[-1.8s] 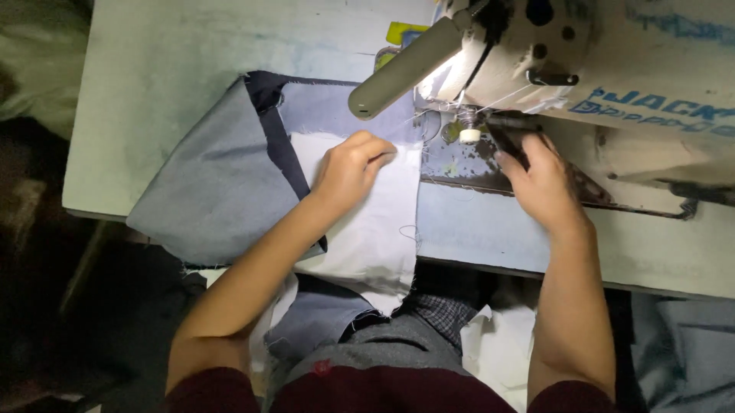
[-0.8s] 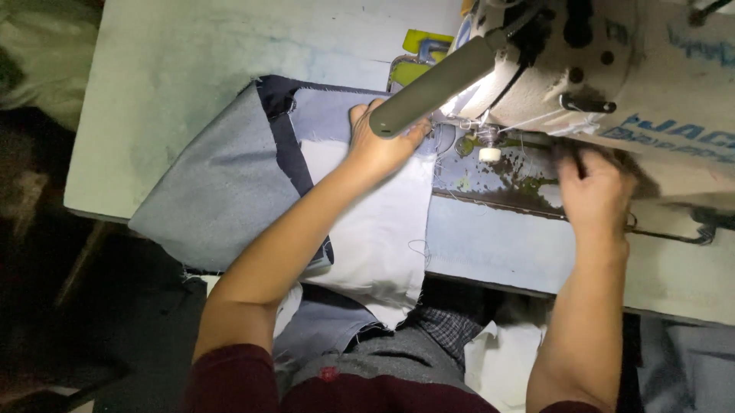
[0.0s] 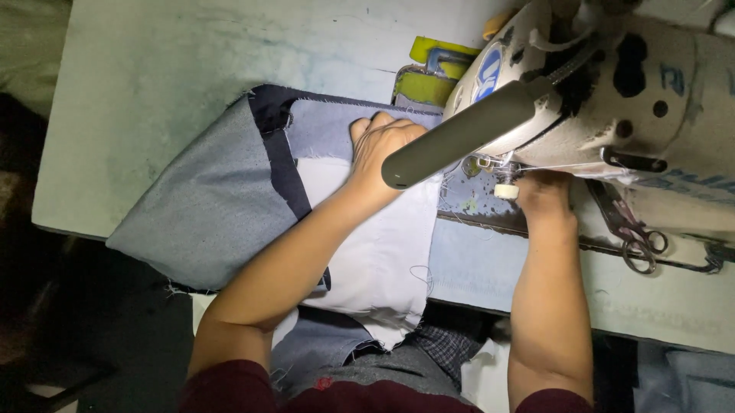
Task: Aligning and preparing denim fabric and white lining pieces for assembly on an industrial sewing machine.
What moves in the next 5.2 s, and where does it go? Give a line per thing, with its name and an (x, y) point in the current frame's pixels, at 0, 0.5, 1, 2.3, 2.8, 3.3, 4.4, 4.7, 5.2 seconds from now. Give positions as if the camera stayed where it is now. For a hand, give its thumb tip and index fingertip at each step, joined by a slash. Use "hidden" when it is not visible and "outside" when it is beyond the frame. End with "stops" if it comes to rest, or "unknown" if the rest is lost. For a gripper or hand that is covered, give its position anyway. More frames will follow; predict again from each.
grey-blue denim garment with white pocket lining: (299, 218) (300, 215) (302, 213) (303, 211) (303, 209) (302, 208) (292, 236) (294, 233) (303, 236)
left hand: (431, 151)/(422, 158) (436, 151)/(430, 154) (436, 151)/(427, 153) (437, 151)/(429, 154) (437, 151)/(429, 155) (424, 131)/(428, 138) (418, 177)/(414, 179) (422, 171)/(413, 169) (421, 235)/(432, 208)
right hand: (531, 174)/(538, 179) (497, 176)/(506, 179) (501, 177)/(511, 178) (478, 170)/(493, 168) (463, 165)/(480, 162) (452, 159)/(470, 153) (468, 158)/(498, 145) (470, 156)/(497, 150) (477, 179)/(450, 171)

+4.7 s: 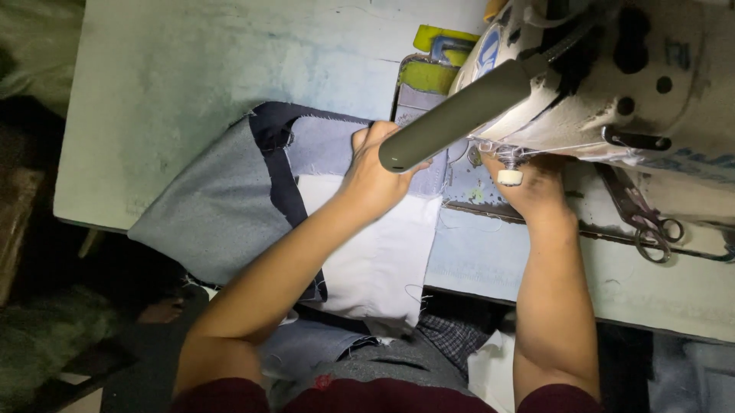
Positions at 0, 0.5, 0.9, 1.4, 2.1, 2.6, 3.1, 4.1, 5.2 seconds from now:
grey-blue denim garment with white pocket lining: (299, 224) (307, 226) (309, 221) (314, 227) (309, 232) (310, 207) (307, 186) (315, 210) (290, 177)
left hand: (425, 161)/(416, 159) (423, 225)/(435, 198) (425, 224)/(438, 200) (419, 303)/(428, 296) (416, 250)/(431, 229) (416, 226)/(434, 211) (418, 189)/(438, 179) (183, 222)/(154, 185) (408, 191)/(427, 189)
right hand: (473, 145)/(501, 139) (480, 168)/(453, 160) (469, 169)/(445, 178) (472, 184)/(443, 194) (439, 322)/(430, 304) (411, 332)/(394, 330) (414, 305)/(399, 299) (460, 268)/(436, 238) (423, 241)/(417, 235)

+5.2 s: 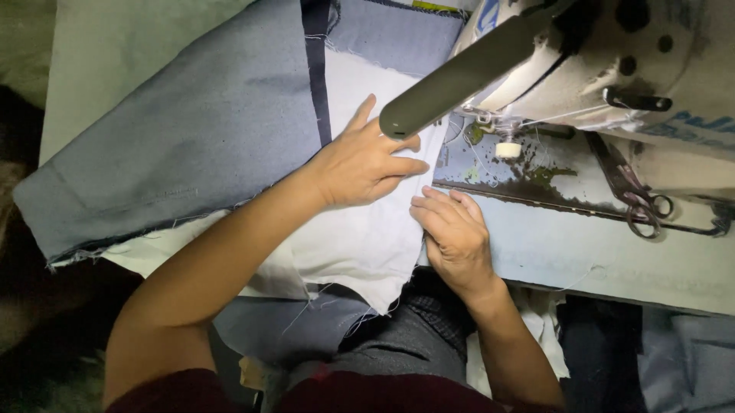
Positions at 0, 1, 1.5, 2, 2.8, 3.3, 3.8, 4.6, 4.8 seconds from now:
grey-blue denim garment with white pocket lining: (281, 155) (293, 158) (287, 141) (285, 146) (279, 143) (274, 124) (270, 110) (241, 147) (236, 156)
dark metal scissors: (629, 190) (629, 190) (629, 190) (629, 190) (629, 190) (609, 187) (614, 166) (559, 223) (482, 212)
left hand: (403, 168)/(421, 166) (403, 197)/(427, 187) (408, 147)/(432, 133) (353, 209)/(362, 192) (274, 58)/(271, 37) unknown
right hand: (418, 217)/(412, 212) (426, 238)/(419, 234) (432, 198)/(418, 195) (436, 251)/(424, 249) (426, 219)/(414, 214) (584, 186)/(604, 166) (597, 149)/(630, 146) (554, 179)/(558, 166) (443, 181)/(464, 192)

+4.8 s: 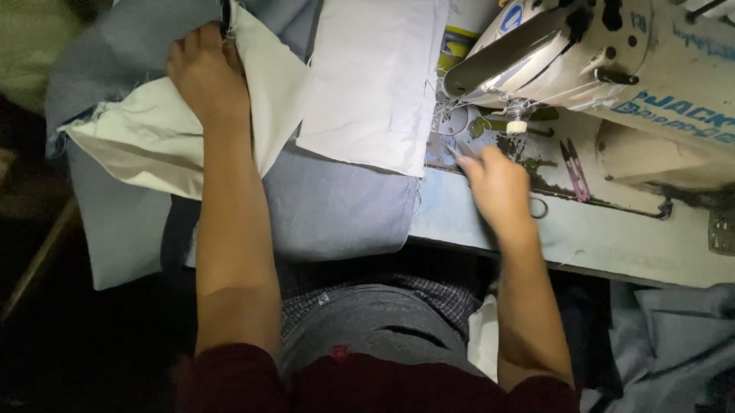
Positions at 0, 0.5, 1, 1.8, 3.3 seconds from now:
grey-blue denim garment with white pocket lining: (276, 138) (270, 139) (298, 152) (273, 152) (270, 217)
dark metal scissors: (496, 181) (476, 173) (545, 199) stops
left hand: (225, 46)/(218, 34) (231, 76)/(223, 66) (218, 182)/(204, 174) (102, 174)/(84, 161) (68, 151)/(62, 164)
right hand: (462, 158)/(478, 168) (453, 141)/(464, 159) (520, 168)/(518, 178) (419, 190)/(424, 157) (408, 286)/(401, 278)

